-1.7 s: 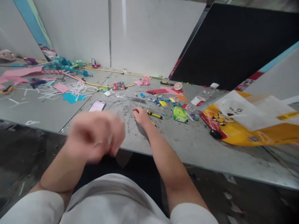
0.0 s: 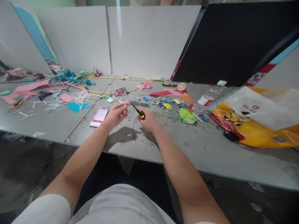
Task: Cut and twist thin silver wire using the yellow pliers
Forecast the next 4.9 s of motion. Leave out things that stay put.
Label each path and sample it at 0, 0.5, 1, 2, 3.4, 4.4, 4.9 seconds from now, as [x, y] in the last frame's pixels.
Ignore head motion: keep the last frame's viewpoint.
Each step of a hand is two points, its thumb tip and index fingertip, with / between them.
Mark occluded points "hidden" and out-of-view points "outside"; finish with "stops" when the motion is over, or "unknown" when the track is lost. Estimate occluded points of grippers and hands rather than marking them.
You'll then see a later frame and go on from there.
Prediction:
yellow and black pliers: [140, 113] [141, 113] [141, 114] [146, 122] [148, 136] [147, 138] [147, 138]
thin silver wire: [114, 124] [113, 128] [112, 129] hidden [117, 155] [114, 156] [113, 156]
left hand: [132, 104]/[129, 103] [134, 110]/[133, 107] [134, 108]/[132, 107] [133, 115]/[135, 116] [140, 151]/[139, 140] [135, 150]/[138, 137] [134, 147]/[138, 135]
right hand: [137, 116]/[137, 115] [137, 116]/[139, 116] [137, 116]/[138, 116] [141, 125]/[142, 123] [145, 135]/[143, 131] [145, 138]/[142, 133] [146, 139]/[143, 134]

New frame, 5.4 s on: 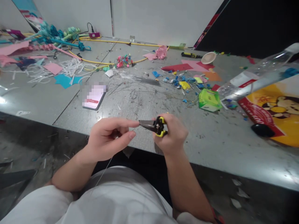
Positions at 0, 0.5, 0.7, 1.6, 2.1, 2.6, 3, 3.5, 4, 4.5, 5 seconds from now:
yellow and black pliers: [158, 126] [157, 130] [157, 130] [157, 128] [156, 125] [155, 123] [179, 97] [189, 55] [197, 58] [194, 62] [200, 61]
thin silver wire: [111, 159] [107, 162] [107, 163] [109, 164] [112, 158] [105, 145] [92, 104] [96, 48] [109, 70] [112, 76] hidden
left hand: [138, 137]/[142, 130] [138, 142]/[146, 135] [138, 148]/[146, 134] [136, 136]/[144, 132] [137, 128]/[134, 123] [143, 124]/[139, 117] [193, 50]/[169, 46] outside outside [219, 16]/[190, 18] [186, 32]/[175, 39]
right hand: [155, 122]/[153, 119] [152, 126]/[149, 121] [152, 126]/[149, 122] [153, 125]/[151, 119] [157, 123]/[153, 116] [150, 124]/[149, 117] [157, 99]/[159, 94] [161, 57]/[177, 60] [173, 60]/[182, 56] [177, 64]/[183, 51] [187, 53]/[193, 45]

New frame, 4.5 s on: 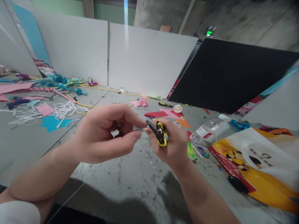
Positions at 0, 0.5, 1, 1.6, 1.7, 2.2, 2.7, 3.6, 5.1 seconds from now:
yellow and black pliers: [160, 133] [163, 134] [167, 136] [168, 135] [168, 134] [167, 134] [166, 136] [173, 131] [152, 158]
thin silver wire: [83, 184] hidden hidden hidden [86, 165] [88, 165] [82, 166] hidden hidden
left hand: [156, 140]/[144, 131] [144, 135]/[135, 146] [143, 139]/[136, 148] [143, 138]/[134, 143] [144, 139]/[134, 145] [143, 137]/[133, 144] [140, 142]/[130, 150] [145, 131]/[137, 136] [133, 134]/[135, 143]
right hand: [150, 130]/[151, 126] [155, 125]/[156, 124] [161, 127]/[159, 125] [164, 127]/[162, 124] [165, 127]/[162, 124] [166, 128]/[161, 124] [163, 130]/[159, 125] [169, 125]/[168, 120] [146, 185]/[139, 176]

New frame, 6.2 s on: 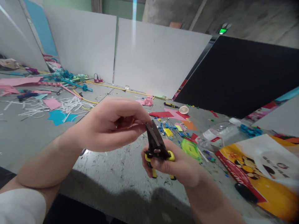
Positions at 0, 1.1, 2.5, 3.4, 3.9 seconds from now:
yellow and black pliers: [157, 151] [156, 152] hidden [153, 151] [152, 138]
left hand: [142, 133]/[137, 135] [143, 133]/[141, 135] [140, 128]/[143, 130] [131, 124]/[136, 136] [128, 121]/[136, 126]
right hand: [144, 167]/[151, 169] [144, 168]/[144, 168] unknown

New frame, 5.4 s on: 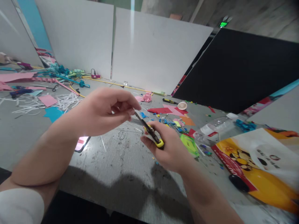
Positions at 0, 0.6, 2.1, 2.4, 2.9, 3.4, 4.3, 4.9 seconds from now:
yellow and black pliers: [152, 132] [170, 126] [172, 128] [174, 129] [179, 130] [175, 129] [175, 128] [159, 148]
thin silver wire: hidden [114, 176] [136, 180] [136, 178] [150, 170] [137, 169] [129, 185] [148, 122]
left hand: [134, 115]/[137, 114] [162, 124]/[151, 122] [151, 127]/[158, 130] [147, 127]/[156, 132] [156, 128]/[161, 128] [153, 126]/[160, 130] [150, 126]/[162, 136] [140, 124]/[147, 128]
right hand: [140, 134]/[146, 134] [162, 123]/[169, 113] [165, 123]/[170, 115] [166, 119]/[171, 115] [174, 119]/[181, 113] [170, 125]/[168, 116] [166, 125]/[169, 116] [152, 177]/[139, 155]

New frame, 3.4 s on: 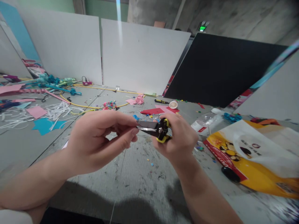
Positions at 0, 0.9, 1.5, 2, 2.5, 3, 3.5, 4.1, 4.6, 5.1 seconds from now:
yellow and black pliers: [161, 130] [161, 129] [146, 150] [144, 157] [144, 157] [143, 158] [143, 151] [143, 150] [142, 140] [142, 147]
thin silver wire: [121, 174] [111, 192] [129, 127] [48, 178] [50, 177] [52, 175] [53, 170] [54, 168] [54, 173] [56, 164]
left hand: [136, 130]/[141, 133] [133, 131]/[142, 139] [124, 129]/[128, 133] [131, 141]/[125, 152] [131, 141]/[122, 149] [128, 145]/[122, 152] [146, 149]/[123, 141] [143, 142]/[127, 134] [140, 126]/[128, 126] [139, 130]/[128, 128]
right hand: [157, 126]/[153, 118] [154, 127]/[153, 118] [140, 180]/[129, 159] [134, 183]/[126, 172] [134, 185]/[127, 173] [134, 188]/[134, 176] [132, 172]/[130, 163] [131, 169]/[132, 163] [123, 153]/[134, 154] unknown

